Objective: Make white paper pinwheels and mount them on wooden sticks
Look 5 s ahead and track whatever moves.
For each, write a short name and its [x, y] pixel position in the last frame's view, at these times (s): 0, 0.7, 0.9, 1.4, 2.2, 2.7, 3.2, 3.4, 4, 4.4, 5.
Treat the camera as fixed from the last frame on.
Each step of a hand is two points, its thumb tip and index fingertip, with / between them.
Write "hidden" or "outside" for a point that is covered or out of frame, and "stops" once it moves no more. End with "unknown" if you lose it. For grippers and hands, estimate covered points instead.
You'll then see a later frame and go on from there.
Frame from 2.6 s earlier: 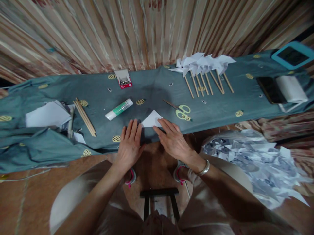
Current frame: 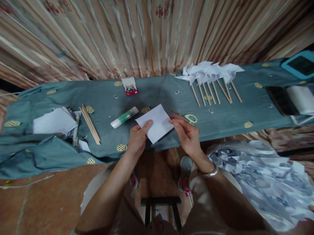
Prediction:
creased white paper square: [155, 123] [147, 114] [144, 111] [139, 108] [141, 108] [141, 109] [141, 109] [142, 110] [142, 111] [143, 111] [145, 113]
scissors with light green handles: [184, 117] [181, 118] [179, 118] [164, 135] [163, 138] stops
left hand: [154, 120]/[153, 120] [145, 114]/[145, 118] [140, 110]/[140, 113] [134, 110]/[135, 114] [135, 112]/[139, 113] [136, 112]/[140, 114] [136, 112]/[140, 114] [137, 113]/[141, 114] [137, 113]/[141, 115] [138, 114]/[142, 115] [140, 115]/[143, 118]
right hand: [176, 122]/[168, 122] [186, 123]/[185, 117] [180, 123]/[180, 119] [160, 141]/[156, 136] [158, 143]/[154, 138] stops

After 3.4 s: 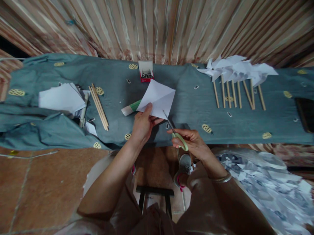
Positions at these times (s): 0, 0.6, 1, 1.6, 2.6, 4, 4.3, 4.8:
creased white paper square: [158, 100] [158, 101] [158, 101] [160, 103] [162, 104] stops
left hand: [153, 102]/[156, 104] [153, 102]/[156, 105] [154, 103]/[157, 106] [155, 105]/[158, 109] [160, 106]/[159, 110] stops
right hand: [172, 140]/[168, 134] [172, 141]/[167, 134] [172, 140]/[168, 134] [172, 139]/[167, 134] [173, 136]/[168, 132] stops

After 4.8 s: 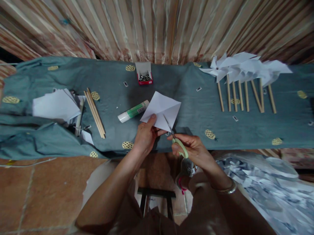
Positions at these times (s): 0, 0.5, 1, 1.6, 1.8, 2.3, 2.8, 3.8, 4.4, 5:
creased white paper square: [162, 111] [155, 107] [170, 122] [173, 116] [171, 117] [161, 113] [152, 110] [154, 112] stops
scissors with light green handles: [175, 138] [176, 146] [202, 119] [194, 119] [192, 121] [187, 133] [178, 151] [175, 152] stops
left hand: [159, 113]/[160, 116] [149, 108]/[149, 107] [166, 118]/[165, 125] [182, 129]/[176, 131] [177, 126]/[173, 122] [166, 121]/[163, 117] [157, 118]/[152, 112] [159, 119]/[155, 113] [159, 119]/[156, 115] [160, 124]/[158, 120]
right hand: [171, 146]/[167, 141] [172, 158]/[168, 151] [190, 129]/[192, 119] [180, 125]/[186, 118] [177, 128]/[184, 119] [179, 140]/[177, 134] [174, 163]/[169, 152] [170, 164]/[167, 153] stops

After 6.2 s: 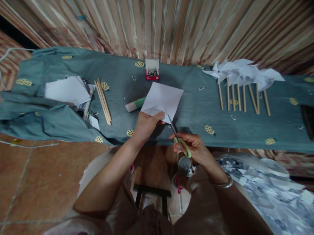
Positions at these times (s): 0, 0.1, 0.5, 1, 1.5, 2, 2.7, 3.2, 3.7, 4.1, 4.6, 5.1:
creased white paper square: [163, 102] [163, 102] [163, 102] [165, 104] [166, 104] [166, 104] [167, 106] [168, 107] stops
left hand: [167, 113]/[164, 108] [167, 113]/[164, 108] [167, 112]/[163, 108] [168, 114]/[165, 110] [169, 114]/[166, 111] [169, 115]/[166, 113] [171, 116]/[168, 114] stops

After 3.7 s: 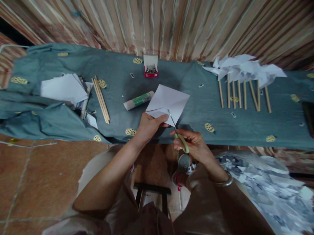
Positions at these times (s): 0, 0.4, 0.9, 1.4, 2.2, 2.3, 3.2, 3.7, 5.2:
creased white paper square: [168, 105] [168, 105] [168, 105] [168, 106] [167, 104] [165, 103] [178, 119] [184, 122] [182, 103]
scissors with light green handles: [178, 133] [177, 133] [178, 133] [177, 133] [176, 134] [175, 134] [208, 112] [208, 106] [209, 99]
left hand: [172, 115]/[168, 115] [172, 115]/[168, 113] [172, 115]/[169, 113] [172, 115]/[169, 113] [170, 110]/[165, 109] [168, 108]/[164, 104] [179, 123]/[174, 121] [181, 127]/[179, 126] [181, 103]/[178, 105]
right hand: [171, 142]/[168, 136] [172, 142]/[169, 137] [172, 141]/[169, 137] [172, 142]/[170, 138] [170, 144]/[169, 137] [169, 146]/[168, 138] [198, 117]/[198, 109] [194, 113]/[197, 104] [196, 96]/[197, 98]

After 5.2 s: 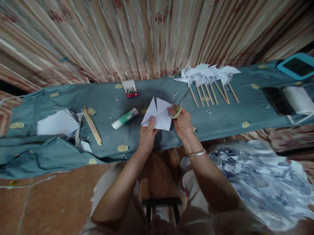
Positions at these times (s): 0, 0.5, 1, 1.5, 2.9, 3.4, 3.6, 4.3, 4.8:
creased white paper square: [158, 114] [141, 110] [140, 108] [141, 108] [142, 109] [144, 109] [144, 110] [146, 111] [146, 111]
scissors with light green handles: [179, 106] [164, 125] [164, 134] stops
left hand: [156, 116]/[157, 117] [137, 110]/[140, 110] [135, 109]/[141, 109] [136, 110]/[142, 110] [137, 112]/[141, 110] [139, 112]/[143, 110] [139, 112]/[143, 110] [141, 112]/[144, 111] [141, 112]/[145, 112]
right hand: [167, 107]/[171, 108] [163, 127]/[159, 128] [162, 140]/[158, 139] [161, 140]/[158, 140] stops

